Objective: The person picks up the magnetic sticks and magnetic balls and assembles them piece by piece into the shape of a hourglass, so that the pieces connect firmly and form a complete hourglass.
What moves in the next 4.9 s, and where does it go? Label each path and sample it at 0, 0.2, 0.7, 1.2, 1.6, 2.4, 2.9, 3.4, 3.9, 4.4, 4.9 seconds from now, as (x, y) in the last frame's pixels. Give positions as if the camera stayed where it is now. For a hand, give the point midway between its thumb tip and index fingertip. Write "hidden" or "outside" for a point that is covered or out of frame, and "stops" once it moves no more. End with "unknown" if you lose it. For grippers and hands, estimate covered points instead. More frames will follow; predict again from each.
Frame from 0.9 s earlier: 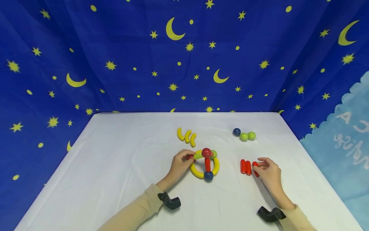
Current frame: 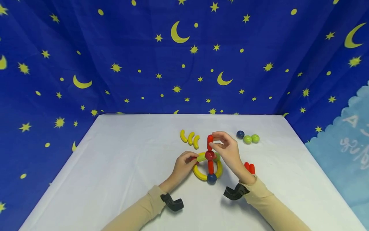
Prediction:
red magnetic stick: (252, 169) (252, 169) (252, 169) (252, 169) (254, 170) (220, 146) (216, 147) stops
green magnetic ball: (255, 139) (255, 139) (255, 139) (255, 139) (255, 139) (255, 139) (255, 139) (255, 139) (256, 138) (255, 134) (222, 129)
left hand: (197, 158) (197, 158) (197, 158) (197, 158) (197, 158) (197, 158) (197, 158) (205, 151) (213, 150) (212, 150) (208, 146)
right hand: (210, 139) (207, 141) (225, 141) (249, 159) (252, 164) (221, 141) (217, 142) (231, 132) (253, 131) (251, 133) (221, 127)

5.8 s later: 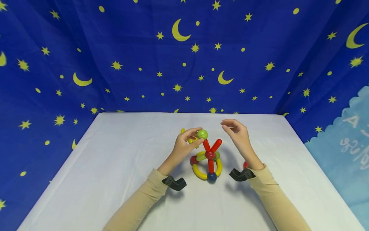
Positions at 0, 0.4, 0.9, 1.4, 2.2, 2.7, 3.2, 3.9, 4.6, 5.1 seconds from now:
green magnetic ball: (202, 135) (203, 134) (202, 135) (201, 136) (197, 139) (198, 139) (197, 139) (197, 138) (195, 139) (195, 141)
green magnetic ball: hidden (241, 139) (241, 132) (224, 136) (217, 136) stops
yellow curved magnetic stick: (198, 141) (198, 141) (198, 141) (198, 141) (198, 141) (198, 141) (195, 144) (211, 119) (208, 128) (207, 129)
left hand: (201, 134) (201, 132) (200, 132) (200, 134) (198, 136) (196, 137) stops
right hand: (222, 124) (240, 134) (238, 130) (220, 133) (217, 127) (197, 136) (199, 144) (212, 123) (209, 131) (213, 131)

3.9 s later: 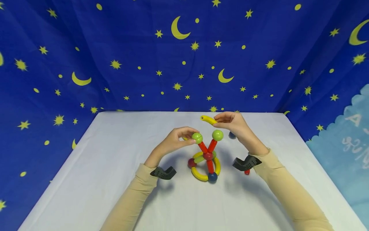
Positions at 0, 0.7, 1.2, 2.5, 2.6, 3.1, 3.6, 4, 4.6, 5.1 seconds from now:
red magnetic stick: (247, 171) (247, 171) (247, 171) (247, 171) (249, 168) (232, 150) (212, 151) stops
green magnetic ball: (197, 138) (195, 139) (195, 140) (194, 147) stops
green magnetic ball: (217, 135) (221, 134) (220, 134) (210, 130) stops
yellow curved magnetic stick: (209, 120) (207, 130) (205, 130) (197, 133) stops
right hand: (212, 123) (209, 130) (213, 130) (245, 159) (245, 163) (230, 147) (211, 149) (226, 132) (232, 134) (233, 129)

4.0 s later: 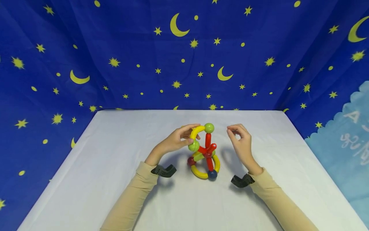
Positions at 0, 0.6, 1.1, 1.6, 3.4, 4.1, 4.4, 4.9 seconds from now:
dark blue magnetic ball: (233, 132) (232, 132) (234, 128) (219, 141) (222, 146) stops
yellow curved magnetic stick: hidden hidden hidden hidden hidden (228, 140) (229, 127) (218, 128)
right hand: (226, 130) (231, 132) (232, 127) (214, 139) unknown

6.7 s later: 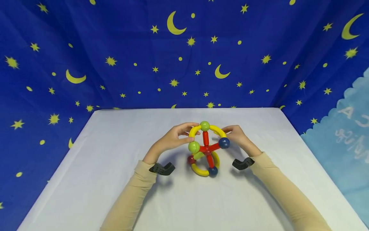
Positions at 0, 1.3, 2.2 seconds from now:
yellow curved magnetic stick: hidden (218, 158) (211, 151)
right hand: (220, 134) (223, 146) (221, 146)

